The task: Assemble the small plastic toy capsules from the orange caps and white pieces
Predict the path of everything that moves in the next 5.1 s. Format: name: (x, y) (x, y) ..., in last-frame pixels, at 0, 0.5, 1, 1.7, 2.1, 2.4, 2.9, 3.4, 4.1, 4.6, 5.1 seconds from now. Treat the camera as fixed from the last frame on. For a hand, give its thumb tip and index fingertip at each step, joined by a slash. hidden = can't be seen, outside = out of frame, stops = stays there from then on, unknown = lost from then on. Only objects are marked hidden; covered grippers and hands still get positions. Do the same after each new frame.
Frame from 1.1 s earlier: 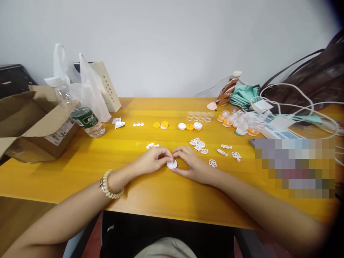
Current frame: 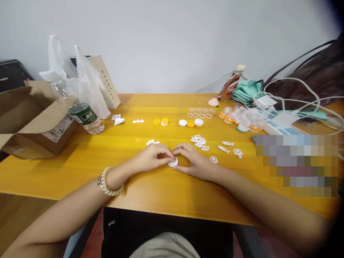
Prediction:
left hand: (173, 160)/(175, 162) (171, 157)/(171, 158) (173, 154)/(168, 159) (174, 156)/(166, 159) (168, 157)/(168, 157) (161, 162)/(170, 158) (161, 165)/(173, 160) (162, 165)/(172, 160) (160, 166)/(171, 160) (155, 150)/(160, 147) (158, 141)/(158, 142)

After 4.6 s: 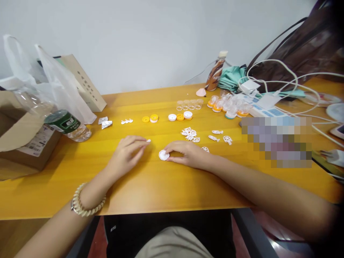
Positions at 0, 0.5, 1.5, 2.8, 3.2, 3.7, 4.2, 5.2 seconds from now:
left hand: (145, 149)/(151, 145) (149, 140)/(149, 140) (159, 157)/(163, 155) (158, 160)/(162, 160) (147, 144)/(152, 143) (143, 144)/(145, 142) (145, 144)/(146, 145) (159, 161)/(161, 161)

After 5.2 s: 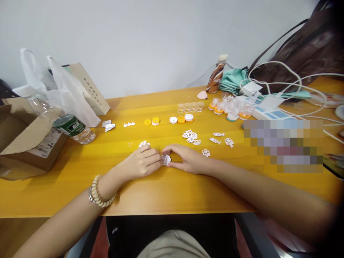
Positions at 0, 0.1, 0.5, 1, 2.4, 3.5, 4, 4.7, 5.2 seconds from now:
white round plastic base: (167, 160) (166, 160) (166, 160) (166, 161) (164, 153) (165, 152) stops
orange round cap: (181, 120) (181, 120) (181, 120) (181, 120) (181, 120) (154, 144) (152, 153) stops
left hand: (160, 163)/(161, 163) (160, 163)/(162, 163) (158, 161)/(164, 162) (162, 160)/(166, 159) (157, 144)/(160, 142) (158, 148)/(161, 143) (162, 154)/(164, 154) stops
right hand: (169, 165)/(163, 155) (169, 165)/(163, 155) (168, 165)/(163, 155) (167, 165)/(163, 156) (165, 162)/(164, 149) stops

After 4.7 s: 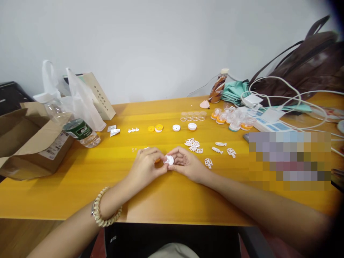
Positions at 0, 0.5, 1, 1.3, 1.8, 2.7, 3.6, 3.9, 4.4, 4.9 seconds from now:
orange round cap: (158, 163) (158, 163) (158, 163) (158, 163) (156, 157) (164, 154) (166, 158) (167, 160) (165, 162) (159, 159)
left hand: (167, 163)/(166, 162) (167, 164)/(168, 161) (166, 163)/(167, 162) (167, 162)/(164, 160) (159, 160)/(163, 151) (162, 155)/(165, 149) (168, 163)/(170, 155) (168, 164)/(171, 157) (168, 168)/(173, 159) (162, 165)/(167, 157)
right hand: (168, 168)/(169, 157) (168, 168)/(169, 156) (168, 168)/(170, 157) (168, 169)/(169, 158) (168, 165)/(171, 153) (168, 165)/(169, 154) (168, 167)/(171, 157) (169, 167)/(172, 157) (169, 167)/(172, 155) (178, 148)/(181, 143)

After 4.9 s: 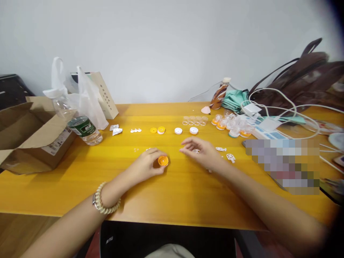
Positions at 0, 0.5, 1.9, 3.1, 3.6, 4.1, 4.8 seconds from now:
narrow white plastic piece: (221, 149) (221, 149) (166, 149) (174, 158) stops
white lattice plastic piece: hidden hidden (177, 151) (176, 160) stops
left hand: (165, 167)/(169, 159) (172, 154)/(175, 148) (165, 148)/(166, 145) (174, 160)/(182, 158) (176, 158)/(177, 157) (177, 160)/(177, 160) (174, 161)/(176, 160)
right hand: (181, 151)/(184, 146) (227, 151)/(226, 149) (181, 152)/(180, 155) (179, 158)/(179, 163) (179, 159)/(178, 162) (177, 160)/(178, 164) (177, 165)/(179, 164)

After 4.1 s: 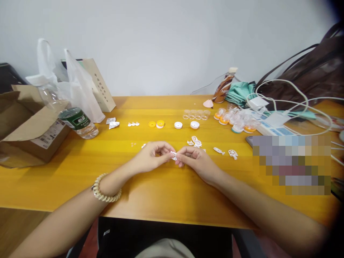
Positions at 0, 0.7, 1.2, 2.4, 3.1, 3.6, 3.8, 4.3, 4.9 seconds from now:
narrow white plastic piece: (173, 153) (173, 155) (198, 125) (175, 148) (175, 151) (175, 149) (175, 150) (162, 148) (163, 152)
white lattice plastic piece: (174, 156) (175, 155) (200, 125) (176, 149) (176, 152) (176, 150) (176, 150) (162, 148) (163, 153)
white lattice plastic piece: hidden hidden hidden (165, 148) (174, 151) (174, 149) (174, 150) (162, 148) (163, 153)
left hand: (175, 155)/(175, 156) (172, 156)/(174, 156) (180, 144)/(184, 141) (166, 150)/(167, 147) (172, 154)/(177, 151) (174, 151)/(173, 142) (179, 153)/(175, 151) (162, 148)/(167, 146) (163, 155)/(166, 156)
right hand: (176, 156)/(177, 160) (175, 161)/(177, 160) (204, 129)/(206, 126) (179, 153)/(179, 147) (178, 156)/(178, 149) (177, 155)/(178, 149) (177, 156)/(177, 151) (174, 156)/(176, 145) (166, 161)/(164, 151)

